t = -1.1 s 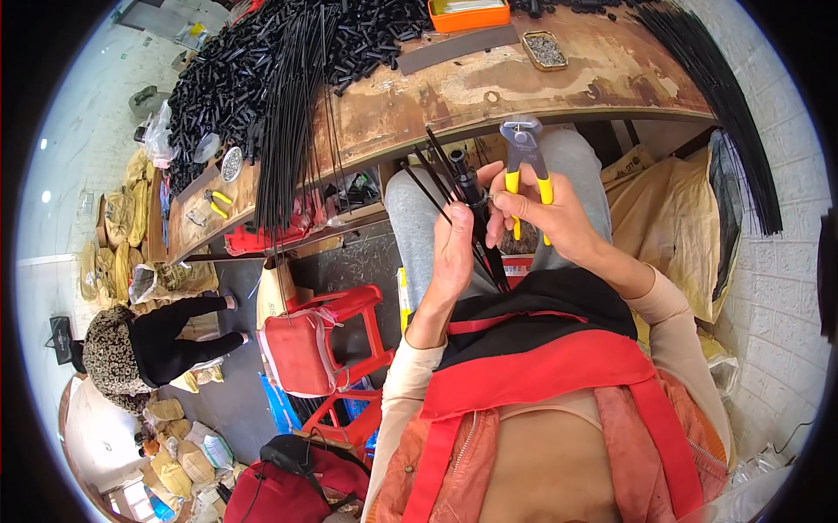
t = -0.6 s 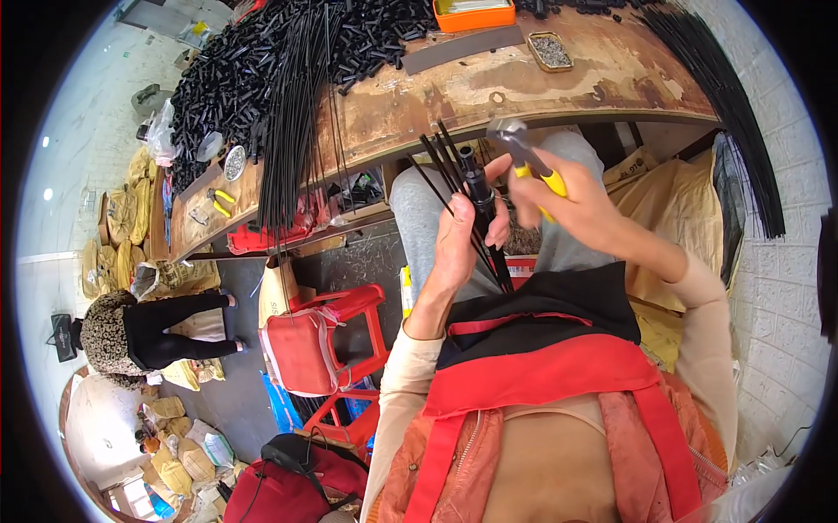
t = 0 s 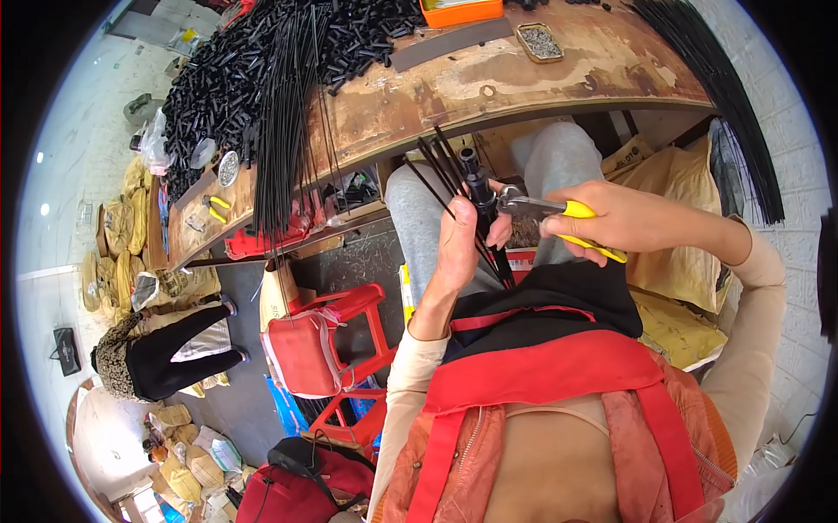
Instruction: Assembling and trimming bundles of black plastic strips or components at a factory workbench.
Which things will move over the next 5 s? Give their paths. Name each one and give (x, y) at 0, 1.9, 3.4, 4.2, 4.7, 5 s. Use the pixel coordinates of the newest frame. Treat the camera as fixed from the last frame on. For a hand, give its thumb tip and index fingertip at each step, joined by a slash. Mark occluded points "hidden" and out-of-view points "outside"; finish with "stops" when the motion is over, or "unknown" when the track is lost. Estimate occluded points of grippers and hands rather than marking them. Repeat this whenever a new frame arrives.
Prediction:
yellow-handled end-cutting pliers: (557, 214) (652, 67) stops
black umbrella rib assembly: (482, 217) (555, 158) (539, 232) (531, 239) (523, 194) (525, 199)
left hand: (458, 201)/(509, 195) (480, 176)/(524, 164) (538, 215)/(533, 196) (519, 235)/(519, 222) (506, 181)/(496, 177) (528, 180)/(510, 180)
right hand: (551, 231)/(562, 243) (715, 170)/(714, 143) (543, 227)/(558, 207) (542, 224)/(540, 207) (556, 3)/outside (541, 55)/(531, 49)

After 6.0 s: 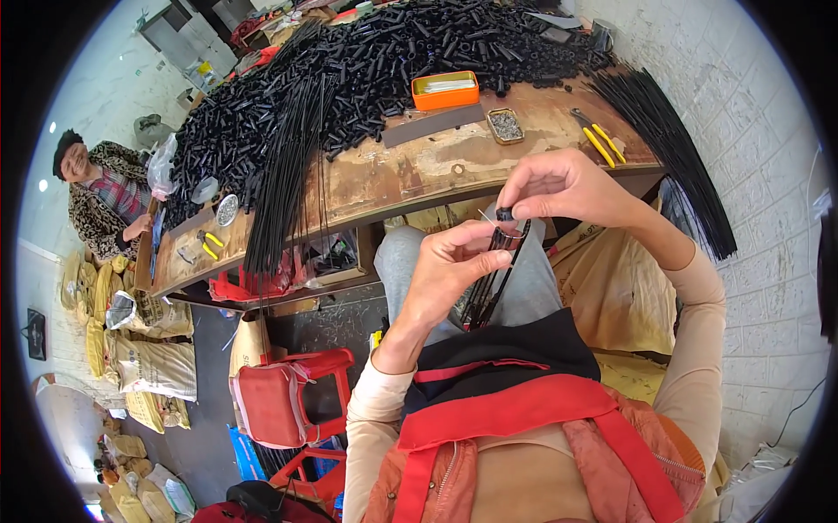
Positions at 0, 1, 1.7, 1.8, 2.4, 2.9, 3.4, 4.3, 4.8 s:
black umbrella rib assembly: (490, 281) (486, 272) (480, 273) (481, 275) (496, 269) (468, 271) (435, 260) (436, 273) (449, 242)
small black plastic cap: (505, 213) (499, 210) (494, 217) (497, 217) (503, 220) (461, 212) (397, 199) (400, 204) (415, 192)
left hand: (505, 257)/(508, 226) (497, 248)/(499, 218) (498, 245)/(498, 228) (501, 247)/(497, 231) (491, 240)/(496, 230) (468, 238)/(453, 229) (412, 222)/(392, 194) (415, 211)/(407, 191) (429, 194)/(429, 180)
right hand: (521, 214)/(511, 206) (508, 205)/(501, 201) (510, 221)/(505, 209) (507, 230)/(505, 217) (516, 237)/(513, 217) (468, 226)/(467, 189) (434, 266)/(436, 263) (423, 261)/(435, 258) (561, 178)/(562, 173)

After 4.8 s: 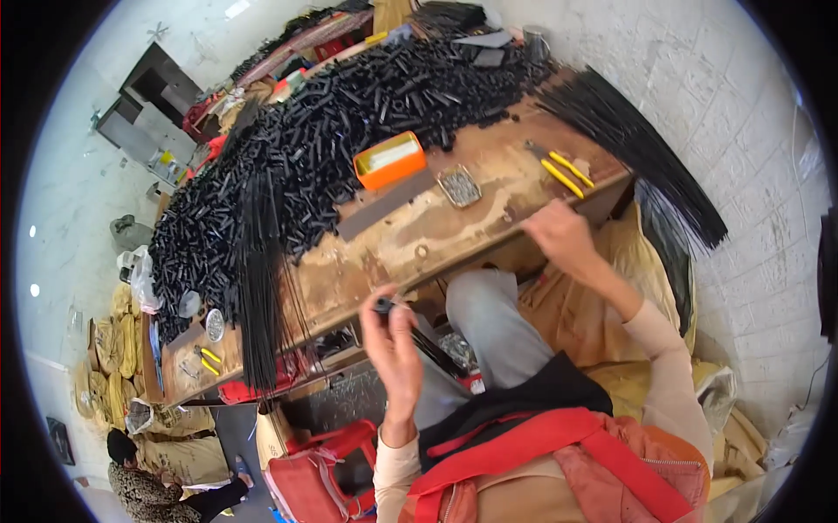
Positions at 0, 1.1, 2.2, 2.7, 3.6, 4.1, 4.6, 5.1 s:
yellow-handled end-cutting pliers: (559, 169) (466, 354) (482, 375) (488, 364) (479, 348) (470, 359) (476, 350) (460, 193)
black umbrella rib assembly: (429, 349) (405, 386) (434, 393) (442, 378) (441, 379) (429, 376) (395, 375) (414, 363)
small black plastic cap: (384, 307) (391, 382) (421, 386) (429, 370) (425, 361) (413, 361) (319, 346) (398, 337)
left hand: (398, 306)/(395, 290) (415, 382)/(405, 347) (452, 394)/(444, 357) (449, 380)/(449, 336) (447, 373)/(454, 338) (430, 364)/(428, 354) (341, 346)/(355, 327) (412, 339)/(416, 318)
right hand: (532, 234)/(532, 228) (498, 340)/(449, 327) (509, 373)/(494, 352) (517, 365)/(492, 338) (501, 357)/(490, 316) (489, 370)/(491, 362) (482, 349)/(484, 337) (471, 190)/(458, 182)

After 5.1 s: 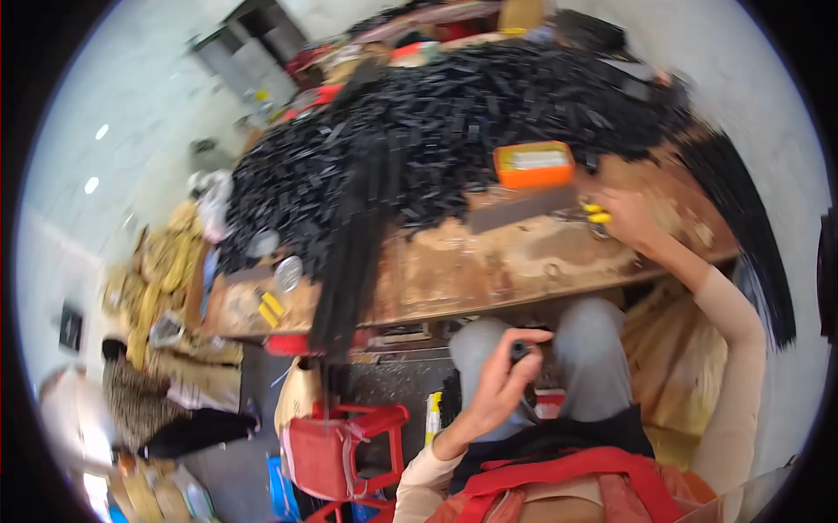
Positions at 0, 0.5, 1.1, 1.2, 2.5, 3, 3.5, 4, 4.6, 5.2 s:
yellow-handled end-cutting pliers: (594, 213) (622, 179) (605, 379) (604, 385) (583, 375) (580, 375) (579, 370) (595, 410) (592, 415) (605, 418)
black umbrella rib assembly: (528, 382) (530, 400) (533, 423) (531, 426) (532, 417) (531, 418) (531, 415) (526, 414) (535, 414) (540, 414)
small black plastic cap: (520, 350) (523, 370) (527, 395) (527, 397) (527, 392) (525, 395) (527, 391) (521, 383) (536, 395) (539, 396)
left hand: (535, 357)/(542, 335) (548, 395)/(558, 356) (513, 401)/(545, 363) (515, 403)/(548, 363) (515, 400)/(548, 355) (516, 405)/(544, 355) (517, 399)/(545, 352) (505, 384)/(547, 363) (527, 401)/(547, 394) (534, 403)/(567, 386)
right hand: (605, 214)/(594, 202) (613, 182)/(613, 180) (558, 395)/(557, 383) (559, 400)/(557, 388) (553, 395)/(544, 391) (548, 399)/(548, 395) (548, 394)/(541, 387) (596, 413)/(603, 410) (594, 421)/(591, 408) (606, 432)/(599, 412)

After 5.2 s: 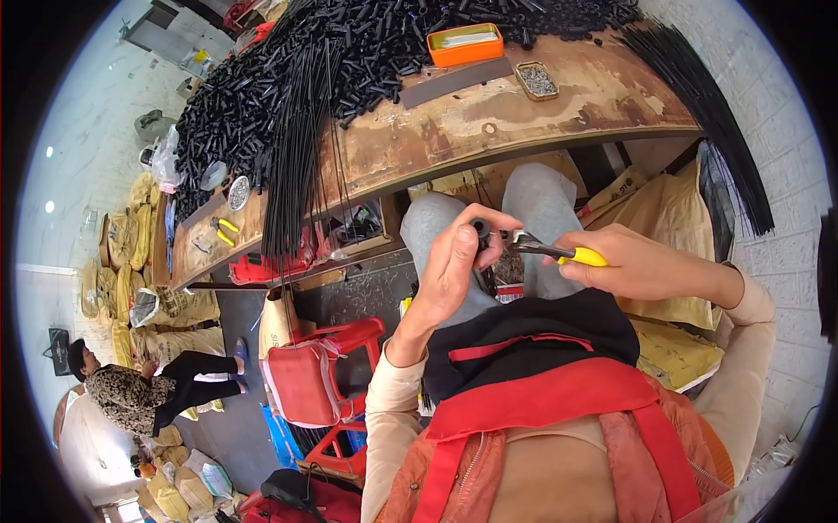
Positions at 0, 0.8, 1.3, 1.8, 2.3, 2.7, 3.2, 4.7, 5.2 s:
yellow-handled end-cutting pliers: (559, 251) (482, 209) (467, 220) (574, 142) (622, 94) (625, 100) stops
black umbrella rib assembly: (483, 252) (231, 359) (408, 362) hidden hidden hidden hidden hidden hidden
right hand: (567, 276)/(556, 259) (488, 212)/(477, 214) (485, 213)/(479, 211) (592, 113)/(575, 121) (628, 102)/(637, 87) (636, 102)/(639, 85) (624, 66)/(624, 52) unknown

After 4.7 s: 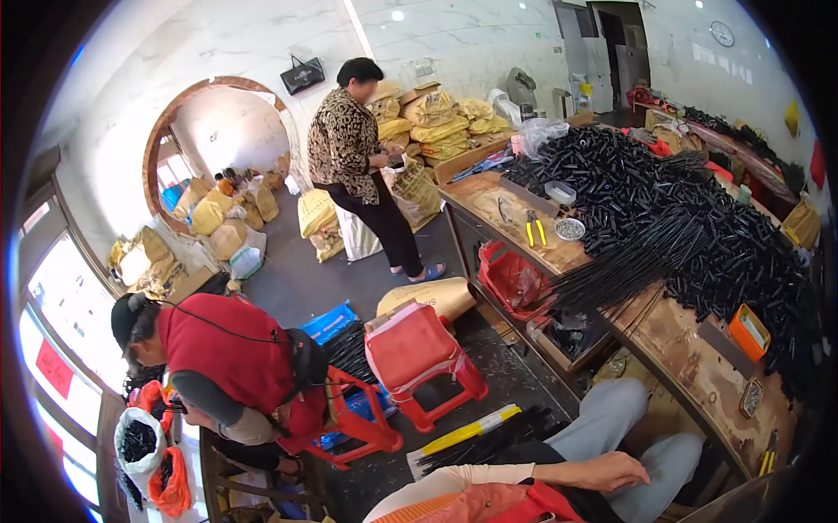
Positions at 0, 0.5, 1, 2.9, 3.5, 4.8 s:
bunch of thin black rods: hidden hidden hidden (709, 396) (751, 362) (751, 367)
left hand: (634, 485)/(647, 485) (635, 510)/(647, 507) (632, 502)/(644, 505) (703, 411)/(716, 410) (721, 428)/(729, 420) (730, 357)/(744, 381)

